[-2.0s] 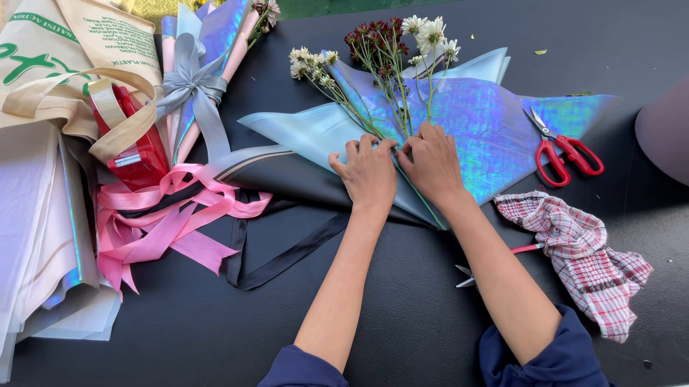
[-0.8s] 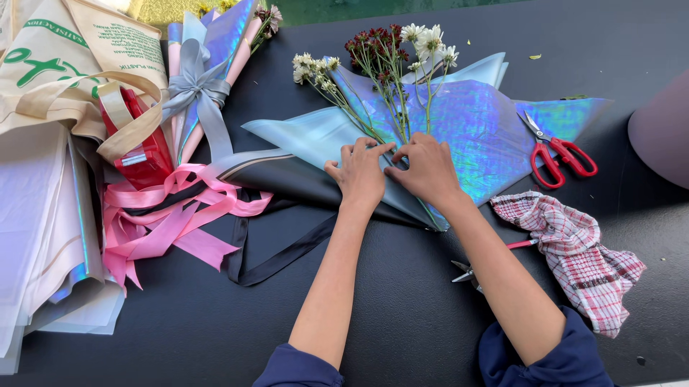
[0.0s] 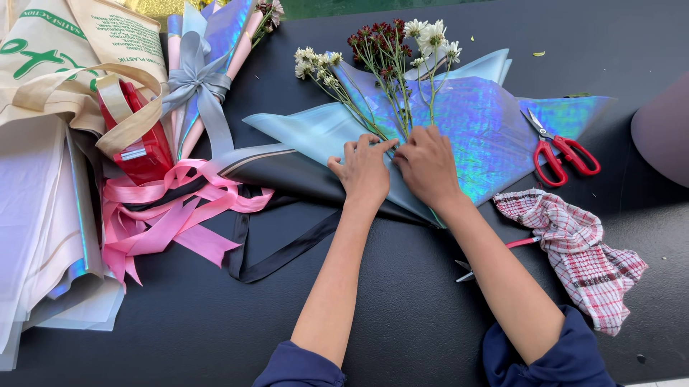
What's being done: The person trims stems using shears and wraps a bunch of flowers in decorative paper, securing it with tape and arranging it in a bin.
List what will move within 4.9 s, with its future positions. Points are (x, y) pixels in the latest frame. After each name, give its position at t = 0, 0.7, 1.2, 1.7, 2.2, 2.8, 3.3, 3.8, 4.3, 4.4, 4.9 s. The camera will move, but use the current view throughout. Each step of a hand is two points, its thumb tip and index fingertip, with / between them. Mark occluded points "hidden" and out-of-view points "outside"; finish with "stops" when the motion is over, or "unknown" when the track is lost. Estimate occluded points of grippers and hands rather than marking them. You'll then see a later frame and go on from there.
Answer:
piece of clear tape: hidden hidden hidden hidden hidden (132, 157) (132, 161) (131, 167) (138, 170) stops
left hand: (373, 167)/(392, 146) (377, 155)/(387, 152) (367, 151)/(382, 144) (173, 166)/(176, 149) (148, 170)/(149, 160) (108, 172)/(142, 160) (135, 165)/(141, 164) (139, 169)/(144, 173) (143, 169)/(145, 174) (145, 169)/(147, 174) (137, 177)/(155, 168)
right hand: (395, 157)/(400, 159) (406, 155)/(414, 158) (400, 147)/(410, 153) (253, 158)/(263, 165) (139, 146)/(142, 148) (137, 154)/(139, 159) (135, 158)/(139, 162) (130, 169)/(136, 171) (135, 168)/(138, 163) (137, 168)/(140, 162) (145, 172)/(141, 161)

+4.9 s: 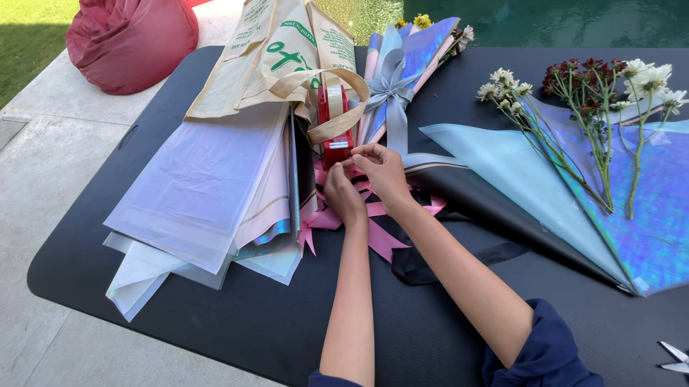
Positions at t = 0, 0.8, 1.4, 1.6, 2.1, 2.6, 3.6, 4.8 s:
piece of clear tape: (347, 160) (570, 147) (540, 148) (544, 149) (541, 150) hidden hidden hidden
left hand: (341, 164)/(355, 159) (551, 168)/(561, 160) (533, 184)/(537, 153) (533, 186)/(542, 153) (529, 186)/(541, 158) (530, 186)/(540, 159) (532, 180)/(541, 163) (540, 185)/(539, 169)
right hand: (353, 162)/(351, 151) (578, 151)/(574, 146) (549, 148)/(546, 148) (550, 146)/(548, 150) (547, 149)/(546, 149) (541, 154)/(548, 156) (563, 163)/(547, 164) (656, 213)/(651, 187)

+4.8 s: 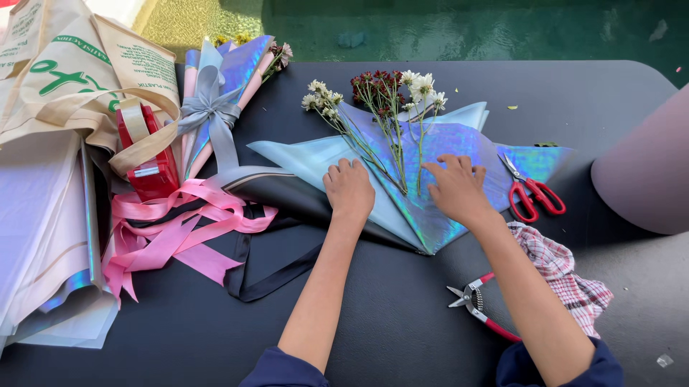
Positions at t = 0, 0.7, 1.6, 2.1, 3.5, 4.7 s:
red-handled pruning shears: (481, 301) (481, 301) (479, 304) (527, 307) (537, 286) (537, 286)
red and white plaid cloth: (560, 277) (560, 277) (557, 295) (610, 314) (624, 293) (624, 293)
left hand: (355, 180)/(354, 166) (391, 211)/(389, 195) (424, 225)/(420, 198) (421, 233)/(412, 210) (418, 215)/(411, 183) (431, 217)/(422, 191)
right hand: (433, 187)/(428, 168) (407, 207)/(398, 194) (464, 309)/(479, 266) (514, 314)/(532, 277) (431, 179)/(422, 170) (439, 165)/(429, 140)

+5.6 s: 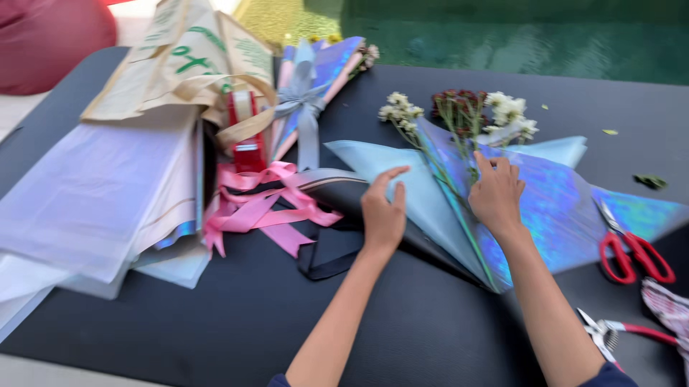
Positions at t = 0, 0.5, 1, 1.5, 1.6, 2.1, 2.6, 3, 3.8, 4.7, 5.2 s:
piece of clear tape: hidden hidden hidden (251, 145) (252, 150) (249, 159) (252, 163) (255, 163) (512, 202) (498, 221) (491, 225)
left hand: (399, 184)/(409, 167) (227, 181)/(247, 160) (227, 174)/(248, 155) (236, 164)/(248, 154) (237, 162)/(247, 154) (249, 161)/(253, 163) (253, 163)/(254, 167) (250, 165)/(261, 164) (433, 209)/(441, 205) (494, 252)/(498, 237) (494, 252)/(496, 239)
right hand: (484, 188)/(479, 157) (281, 150)/(272, 145) (253, 138)/(256, 143) (253, 142)/(256, 149) (250, 146)/(249, 153) (249, 161)/(251, 163) (248, 163)/(251, 160) (252, 165)/(257, 157) (517, 205)/(516, 194) (504, 217)/(501, 217) (495, 222)/(494, 221)

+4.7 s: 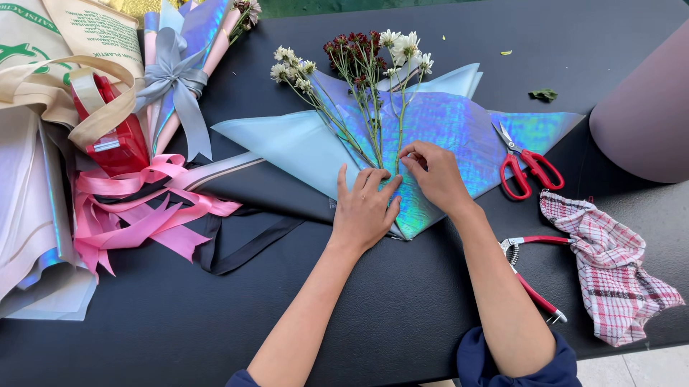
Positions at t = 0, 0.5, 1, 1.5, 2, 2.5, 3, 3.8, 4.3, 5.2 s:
left hand: (397, 196)/(400, 180) (396, 195)/(399, 182) (396, 196)/(399, 183) (396, 197)/(399, 180) (396, 200)/(394, 174) (387, 192)/(393, 150) (376, 170)/(391, 144) (395, 177)/(392, 158) (387, 171)/(392, 165) (383, 171)/(388, 178)
right hand: (404, 158)/(402, 159) (398, 165)/(397, 164) (396, 169)/(396, 165) (399, 167)/(393, 153) (402, 163)/(404, 134) (409, 156)/(405, 131) (406, 172)/(407, 129) (406, 166)/(405, 128) (402, 162)/(415, 126) (404, 166)/(419, 129)

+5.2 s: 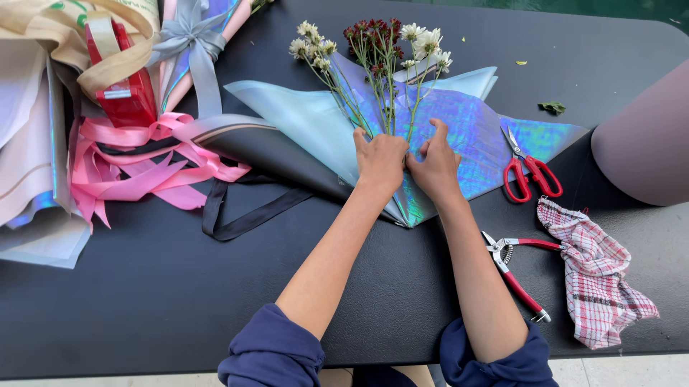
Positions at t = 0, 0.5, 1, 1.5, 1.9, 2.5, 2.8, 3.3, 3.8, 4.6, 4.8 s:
left hand: (389, 160)/(395, 167) (394, 165)/(408, 140) (405, 165)/(405, 152) (403, 165)/(403, 150) (403, 170)/(402, 149) (404, 171)/(408, 147) (407, 169)/(412, 146) (424, 180)/(413, 151) (444, 194)/(439, 161) outside outside
right hand: (411, 158)/(432, 123) (410, 150)/(424, 134) (410, 172)/(409, 158) (417, 164)/(416, 153) (424, 164)/(418, 155) (416, 173)/(411, 151) (414, 177)/(413, 155) (457, 164)/(445, 147) (461, 194)/(456, 174) outside outside

